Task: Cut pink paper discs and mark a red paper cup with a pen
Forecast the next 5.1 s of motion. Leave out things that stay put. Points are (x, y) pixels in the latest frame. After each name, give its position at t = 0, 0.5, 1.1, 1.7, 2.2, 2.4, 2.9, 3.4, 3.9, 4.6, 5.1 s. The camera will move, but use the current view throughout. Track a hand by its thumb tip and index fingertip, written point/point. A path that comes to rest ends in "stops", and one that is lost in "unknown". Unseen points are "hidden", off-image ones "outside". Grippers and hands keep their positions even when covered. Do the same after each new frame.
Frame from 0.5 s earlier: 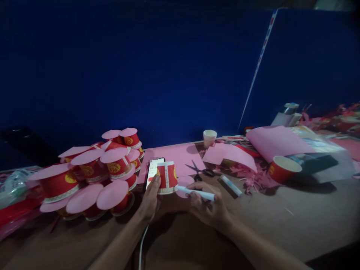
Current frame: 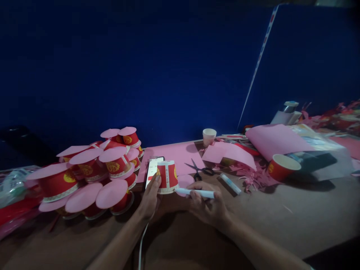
white marker pen: (195, 193) (194, 194) (194, 196) (193, 198) (196, 193) (193, 199) (196, 196) (194, 199) (195, 196) (194, 197) (193, 201)
left hand: (159, 176)/(165, 170) (160, 176)/(167, 171) (160, 176)/(166, 171) (162, 177)/(165, 171) (163, 178)/(166, 172) (163, 178)/(165, 172) (165, 177)/(168, 172) (165, 178)/(166, 172) (166, 177)/(168, 170) (168, 179)/(169, 173) (165, 179)/(167, 174)

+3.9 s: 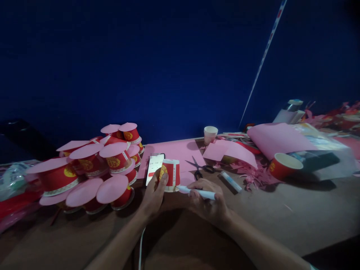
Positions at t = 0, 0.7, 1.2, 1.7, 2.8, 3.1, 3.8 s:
right hand: (194, 191)/(189, 193) (192, 194)/(187, 194) (190, 197)/(185, 196) (192, 195)/(187, 195) (193, 191)/(190, 194) (194, 194)/(188, 194) (194, 189)/(190, 191)

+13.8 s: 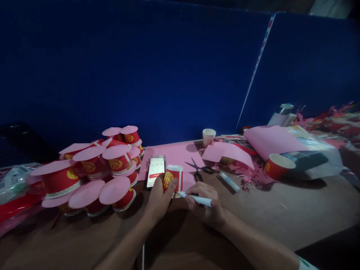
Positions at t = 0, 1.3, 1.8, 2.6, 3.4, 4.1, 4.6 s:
white marker pen: (195, 198) (199, 194) stops
right hand: (189, 196)/(186, 198) (194, 190)/(191, 195) stops

